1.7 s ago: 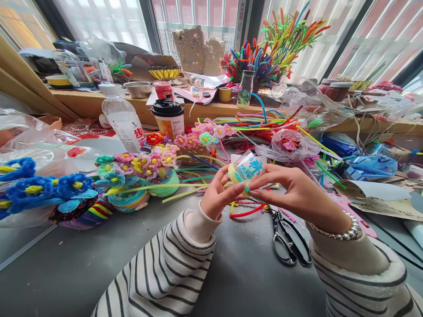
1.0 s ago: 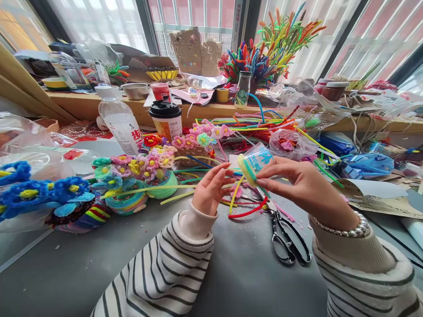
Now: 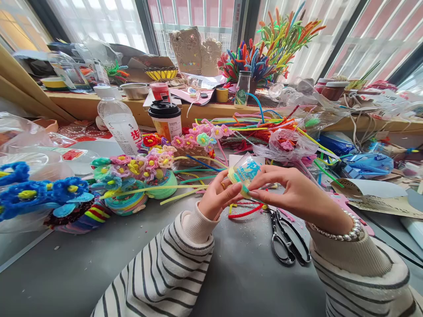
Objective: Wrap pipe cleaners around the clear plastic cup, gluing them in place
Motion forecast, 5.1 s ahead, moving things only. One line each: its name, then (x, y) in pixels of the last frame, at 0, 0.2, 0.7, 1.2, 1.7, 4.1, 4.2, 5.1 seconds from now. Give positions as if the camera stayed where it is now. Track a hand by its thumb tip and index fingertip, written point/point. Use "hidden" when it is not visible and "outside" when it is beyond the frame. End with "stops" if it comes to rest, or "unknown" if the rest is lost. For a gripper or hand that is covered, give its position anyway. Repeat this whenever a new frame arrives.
clear plastic cup: (245, 172) (245, 172) (245, 172) (245, 175) (224, 162) (218, 155) (213, 155) (229, 167)
teal pipe cleaner: (241, 182) (241, 182) (240, 182) (243, 185) (239, 176) (247, 167) (243, 158) (233, 167)
pink hot glue gun: (344, 205) (344, 205) (344, 205) (344, 205) (344, 205) (349, 152) (341, 153) (280, 161)
left hand: (243, 184)/(238, 171) (244, 186)/(239, 173) (247, 190)/(241, 172) (250, 195)/(239, 171) (220, 168)/(226, 165) (208, 165)/(224, 164) (206, 165)/(222, 165) (223, 171)/(235, 176)
right hand: (250, 195)/(248, 195) (249, 195)/(247, 196) (250, 196)/(245, 197) (254, 181)/(244, 182) (263, 175)/(259, 162) (315, 162)/(333, 155) unknown

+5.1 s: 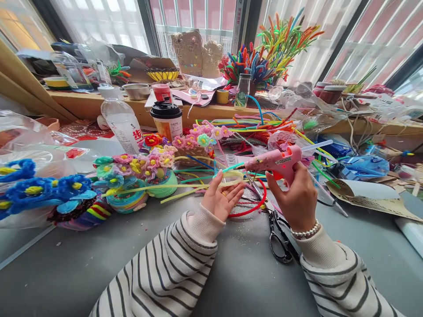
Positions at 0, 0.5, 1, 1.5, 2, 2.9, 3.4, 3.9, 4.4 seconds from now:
right hand: (268, 175)/(286, 164) (267, 176)/(284, 164) (268, 176)/(284, 164) (268, 176)/(284, 165) (270, 177)/(286, 165) (274, 178)/(289, 167) (276, 178)/(290, 167) (279, 178)/(293, 167) (281, 179)/(294, 168)

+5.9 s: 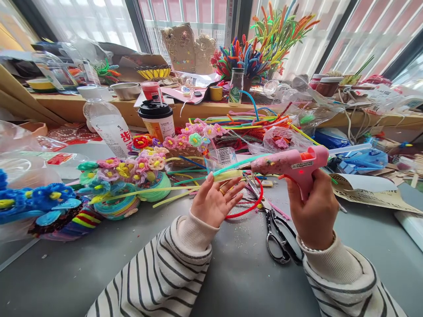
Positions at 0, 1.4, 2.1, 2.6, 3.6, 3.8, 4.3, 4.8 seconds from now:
teal pipe cleaner: (237, 165) (240, 164) (241, 165) (255, 160) (237, 171) stops
pink hot glue gun: (294, 165) (298, 164) (296, 164) (339, 171) (293, 196) stops
right hand: (289, 180)/(303, 167) (292, 180)/(306, 168) (291, 177)/(306, 165) (323, 180)/(338, 188) (267, 164)/(262, 169) (266, 162)/(268, 168) (264, 165)/(267, 169) (263, 170)/(266, 173)

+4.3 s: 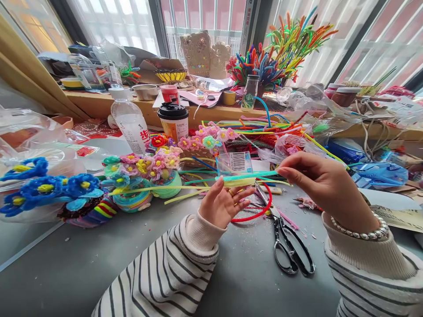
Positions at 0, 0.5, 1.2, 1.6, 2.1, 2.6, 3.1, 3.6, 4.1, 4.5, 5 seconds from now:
clear plastic cup: (236, 167) (236, 167) (237, 176) (233, 186) (236, 187) (240, 184) (240, 174) (241, 171) (242, 178) (245, 171) (241, 169)
teal pipe cleaner: (250, 175) (248, 177) (245, 188) (241, 204) (241, 204) (240, 200) (238, 184) (238, 179) (237, 191) (240, 182) (237, 178)
left hand: (223, 177)/(244, 180) (221, 177)/(246, 180) (216, 185)/(250, 182) (210, 193)/(251, 187) (212, 195)/(255, 188) (210, 187)/(255, 188) (213, 178)/(258, 195) (216, 176)/(261, 197) (208, 174)/(259, 194) (236, 189)/(241, 170) (236, 184)/(240, 168)
right hand: (278, 172)/(280, 176) (277, 176)/(280, 179) (276, 185)/(279, 190) (274, 197)/(276, 202) (270, 192)/(273, 196) (267, 193)/(257, 160) (262, 188)/(262, 167) (261, 182)/(264, 169) (263, 192)/(267, 179) (261, 181)/(266, 174) (256, 183)/(260, 168)

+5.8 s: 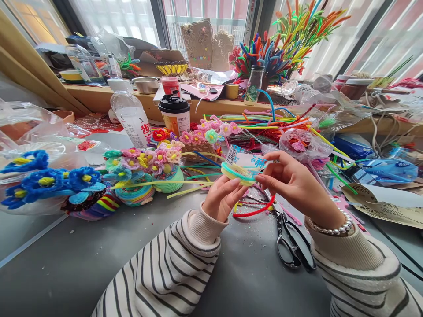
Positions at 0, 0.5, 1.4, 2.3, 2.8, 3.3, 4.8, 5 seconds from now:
clear plastic cup: (243, 166) (243, 166) (243, 166) (236, 163) (238, 162) (233, 159) (217, 158) (215, 160)
teal pipe cleaner: (239, 174) (239, 175) (239, 175) (241, 175) (268, 186) (293, 220) (240, 163) (229, 162)
pink hot glue gun: (345, 208) (345, 208) (345, 208) (345, 208) (345, 208) (345, 208) (309, 185) (285, 168)
left hand: (238, 179)/(242, 161) (239, 179)/(242, 161) (237, 178)/(243, 161) (229, 173)/(236, 164) (227, 174)/(232, 171) (225, 171)/(232, 161) (211, 166)/(219, 166) (212, 167)/(220, 166)
right hand: (256, 179)/(262, 164) (256, 181)/(262, 165) (255, 181)/(260, 166) (268, 184)/(265, 162) (325, 207)/(321, 204) (389, 236)/(383, 261) (306, 197)/(308, 188) (280, 182)/(293, 173)

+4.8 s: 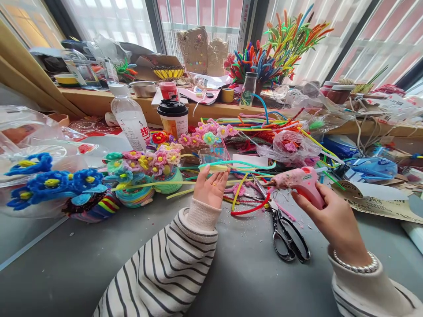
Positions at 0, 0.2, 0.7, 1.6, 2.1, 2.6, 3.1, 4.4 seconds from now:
teal pipe cleaner: (237, 163) (227, 162) (220, 165) (219, 165) (219, 165) (219, 165) (220, 164) (222, 163)
pink hot glue gun: (299, 181) (278, 166) (268, 162) (264, 161) (264, 161) (264, 161) (266, 162) (271, 164)
right hand: (298, 193)/(300, 186) (274, 179)/(286, 171) (259, 173)/(277, 163) (257, 174)/(274, 163) (257, 174)/(273, 165) (258, 175)/(273, 164) (262, 176)/(276, 165) (266, 176)/(281, 166)

